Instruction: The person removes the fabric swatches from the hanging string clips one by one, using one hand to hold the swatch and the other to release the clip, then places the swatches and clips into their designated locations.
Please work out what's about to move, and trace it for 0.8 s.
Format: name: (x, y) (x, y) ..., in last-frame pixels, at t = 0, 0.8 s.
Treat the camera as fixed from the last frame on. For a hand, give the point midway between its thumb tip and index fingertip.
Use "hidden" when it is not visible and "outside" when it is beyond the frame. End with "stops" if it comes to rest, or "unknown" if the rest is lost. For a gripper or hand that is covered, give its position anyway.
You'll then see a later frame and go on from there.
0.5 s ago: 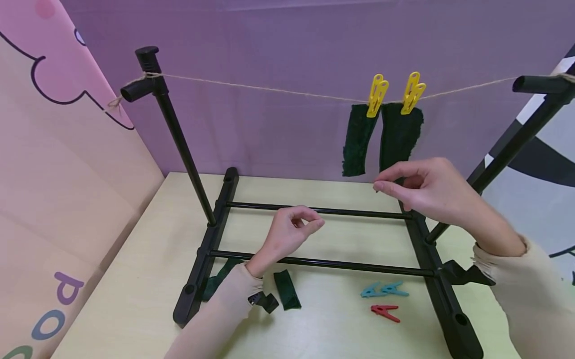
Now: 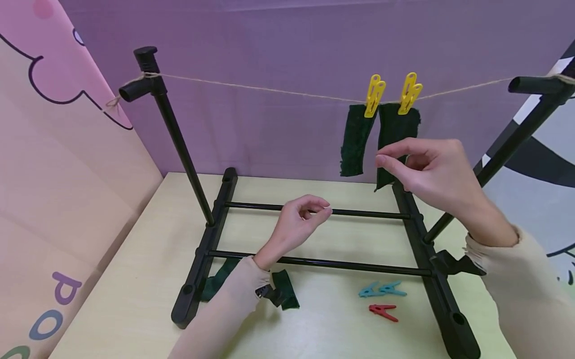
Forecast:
left hand: (339, 208) (340, 184)
right hand: (386, 164) (395, 100)

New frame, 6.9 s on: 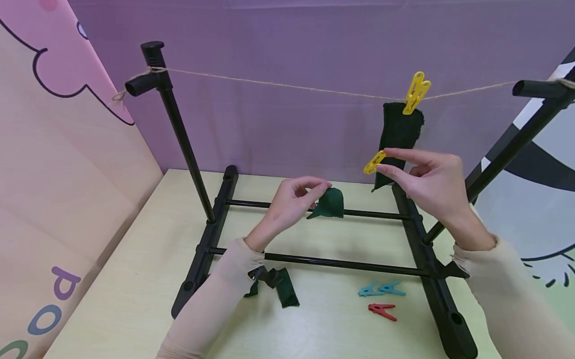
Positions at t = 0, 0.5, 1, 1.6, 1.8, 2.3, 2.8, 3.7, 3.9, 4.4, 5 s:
small dark green fabric swatch: (330, 203) (334, 210) (333, 217) (335, 238) (334, 241) (332, 250) (329, 263) (326, 288) (324, 293) (317, 296) (314, 292)
yellow clothespin: (375, 163) (374, 174) (376, 184) (378, 203) (379, 209) (379, 224) (376, 241) (381, 274) (381, 278) (382, 286) (386, 288)
left hand: (337, 187) (338, 197) (339, 205) (342, 225) (341, 229) (340, 238) (339, 247) (332, 268) (331, 273) (325, 275) (321, 270)
right hand: (392, 162) (390, 172) (391, 184) (393, 200) (392, 207) (389, 223) (389, 237) (394, 267) (396, 271) (401, 282) (405, 285)

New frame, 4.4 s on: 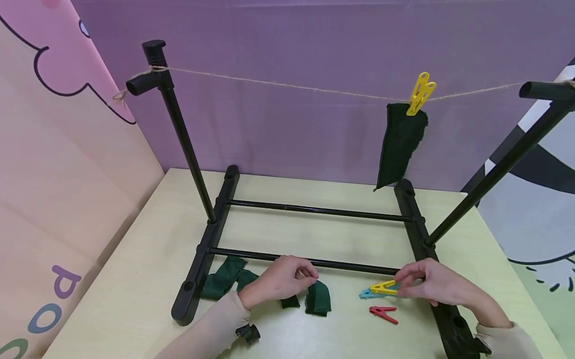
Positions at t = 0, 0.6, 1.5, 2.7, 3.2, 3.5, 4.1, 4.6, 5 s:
yellow clothespin: (384, 288) (387, 291) (391, 300) stops
left hand: (326, 276) (321, 271) (321, 259) (339, 236) (343, 223) (346, 217) (354, 205) (361, 190) (373, 179)
right hand: (403, 284) (406, 287) (405, 273) (419, 216) (424, 198) (427, 185) (436, 156) (448, 131) (443, 111)

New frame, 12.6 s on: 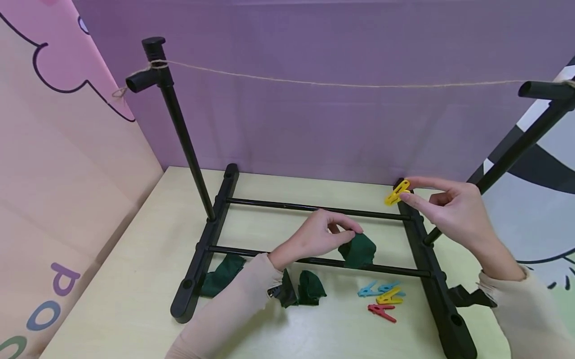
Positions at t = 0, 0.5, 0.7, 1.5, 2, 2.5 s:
large dark green fabric swatch: (358, 250) (359, 254) (360, 258) (356, 268) (357, 275) (350, 288)
yellow clothespin: (397, 192) (395, 205) (397, 209) (394, 225) (391, 239) (387, 259)
left hand: (365, 231) (364, 239) (364, 243) (361, 253) (360, 263) (352, 273)
right hand: (410, 190) (408, 202) (409, 207) (404, 224) (402, 237) (399, 253)

